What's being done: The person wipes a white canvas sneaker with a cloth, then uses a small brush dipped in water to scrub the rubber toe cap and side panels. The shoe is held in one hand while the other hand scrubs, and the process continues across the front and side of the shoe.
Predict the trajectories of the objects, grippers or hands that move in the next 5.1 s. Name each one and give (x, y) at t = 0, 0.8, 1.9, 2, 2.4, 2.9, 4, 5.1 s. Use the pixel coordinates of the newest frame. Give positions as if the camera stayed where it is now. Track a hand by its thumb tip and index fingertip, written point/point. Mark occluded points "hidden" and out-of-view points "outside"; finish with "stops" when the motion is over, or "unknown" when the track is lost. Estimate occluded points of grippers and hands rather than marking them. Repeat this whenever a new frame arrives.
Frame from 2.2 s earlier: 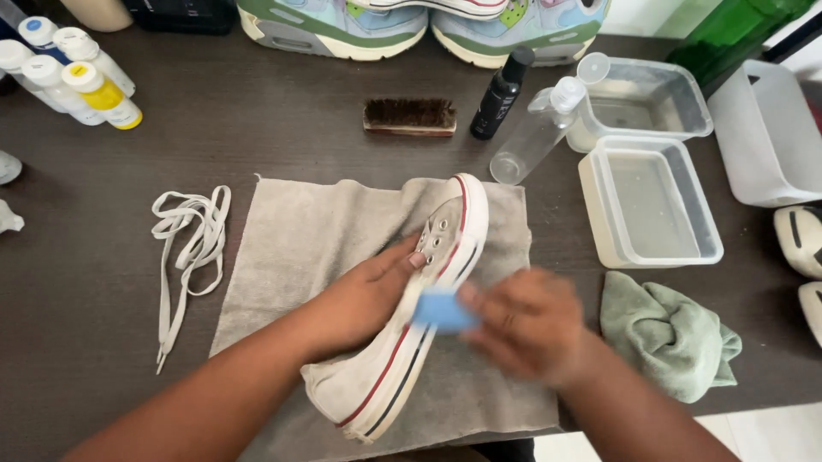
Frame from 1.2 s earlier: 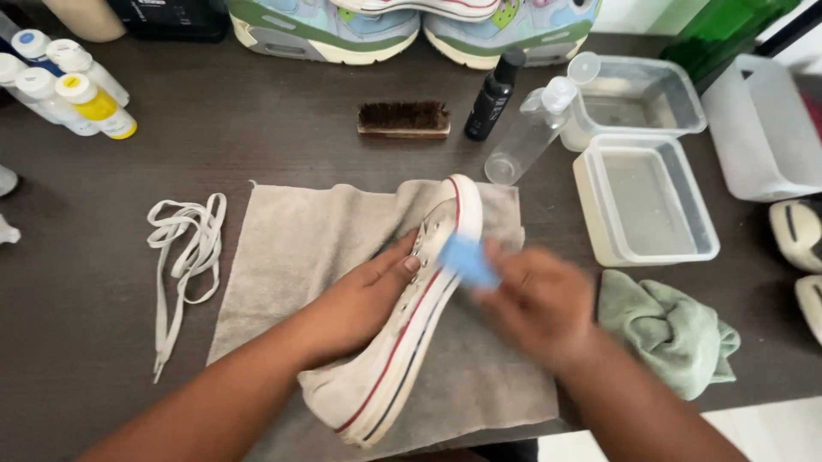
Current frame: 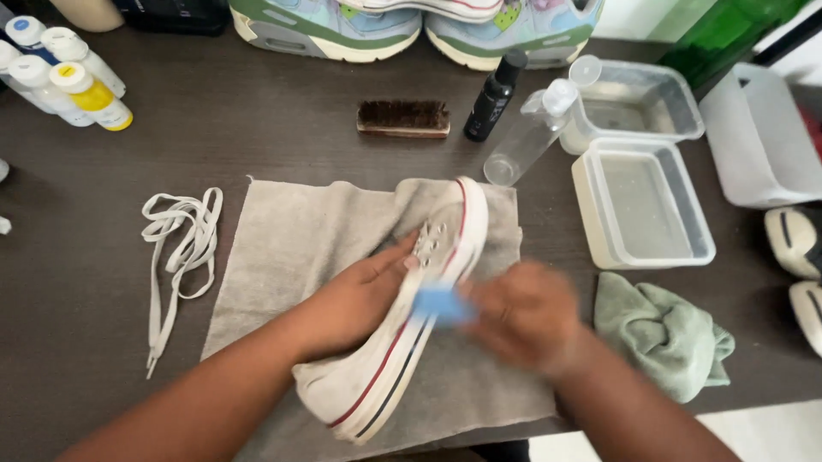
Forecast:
small blue and red scrub brush: (450, 305) (475, 257) (479, 251) (452, 283) (448, 300) (470, 255) (473, 260) (461, 281)
right hand: (461, 317)/(462, 294) (474, 281)/(491, 245) (483, 274)/(489, 236) (456, 314)/(464, 266) (457, 332)/(451, 275) (472, 283)/(489, 246) (479, 286)/(476, 249) (472, 308)/(470, 260)

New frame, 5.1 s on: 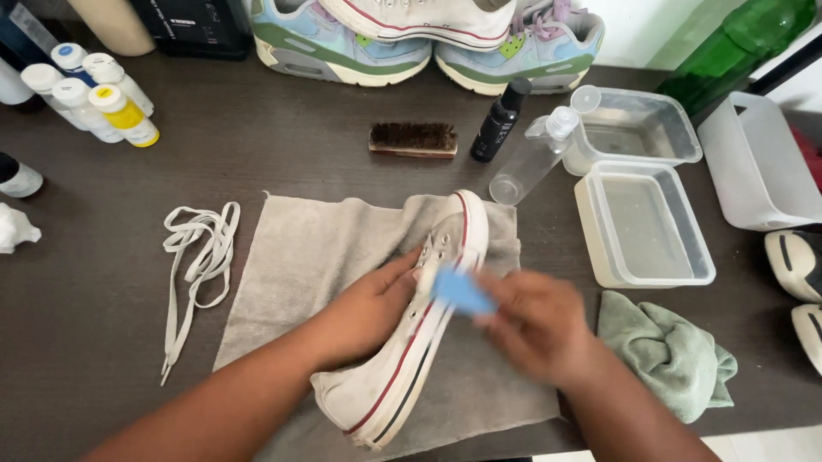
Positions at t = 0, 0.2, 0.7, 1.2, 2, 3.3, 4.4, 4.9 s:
small blue and red scrub brush: (469, 295) (471, 282) (452, 341) (498, 259) (499, 249) (482, 272) (500, 247) (458, 315)
right hand: (478, 321)/(477, 275) (477, 308)/(483, 265) (466, 360)/(453, 314) (505, 286)/(509, 244) (500, 277)/(516, 232) (486, 300)/(490, 261) (502, 275)/(517, 230) (470, 340)/(487, 321)

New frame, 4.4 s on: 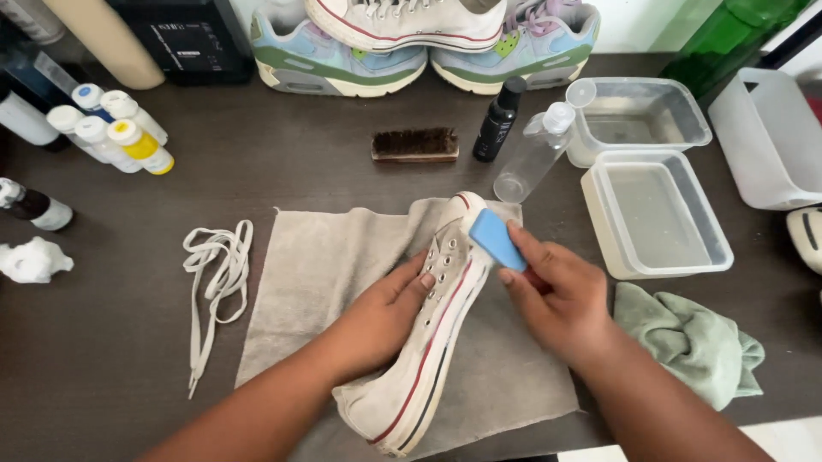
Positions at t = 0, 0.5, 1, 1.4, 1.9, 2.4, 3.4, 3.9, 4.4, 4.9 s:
small blue and red scrub brush: (502, 246) (464, 317) (454, 347) (459, 325) (499, 243) (457, 318) (502, 238) (477, 292) (451, 350) (493, 292)
right hand: (506, 275)/(518, 229) (478, 340)/(493, 321) (470, 368)/(454, 321) (473, 346)/(464, 302) (502, 271)/(514, 226) (469, 341)/(470, 309) (503, 267)/(517, 221) (485, 319)/(487, 291) (468, 367)/(450, 329) (496, 321)/(505, 283)

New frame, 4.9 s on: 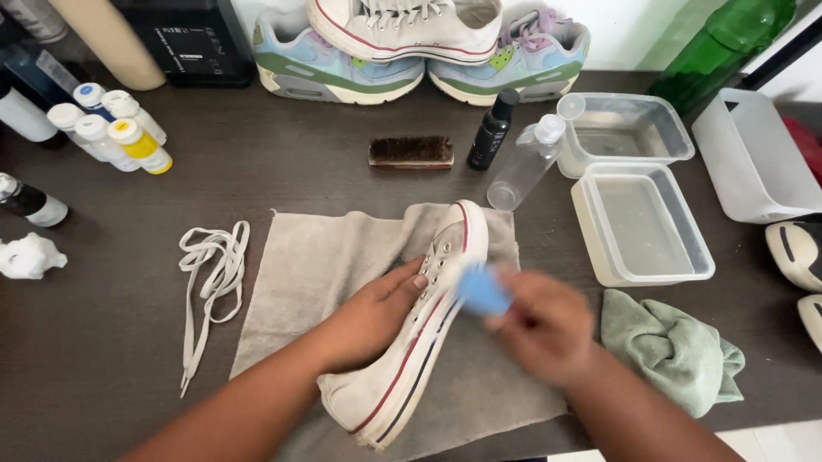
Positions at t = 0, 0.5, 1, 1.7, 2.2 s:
white canvas sneaker without laces: (412, 331) (409, 325) (407, 325) (399, 318) (400, 327)
small blue and red scrub brush: (487, 294) (500, 240) (478, 285) (475, 314) (475, 314)
light green cloth: (670, 350) (670, 350) (670, 350) (657, 348) (547, 169)
left hand: (421, 274)/(432, 257) (405, 271)/(427, 255) (396, 267)/(418, 250) (382, 260)/(420, 252) (385, 266)/(426, 267)
right hand: (489, 323)/(498, 286) (517, 268)/(512, 225) (495, 298)/(503, 251) (658, 356)/(690, 322) (571, 166)/(583, 108)

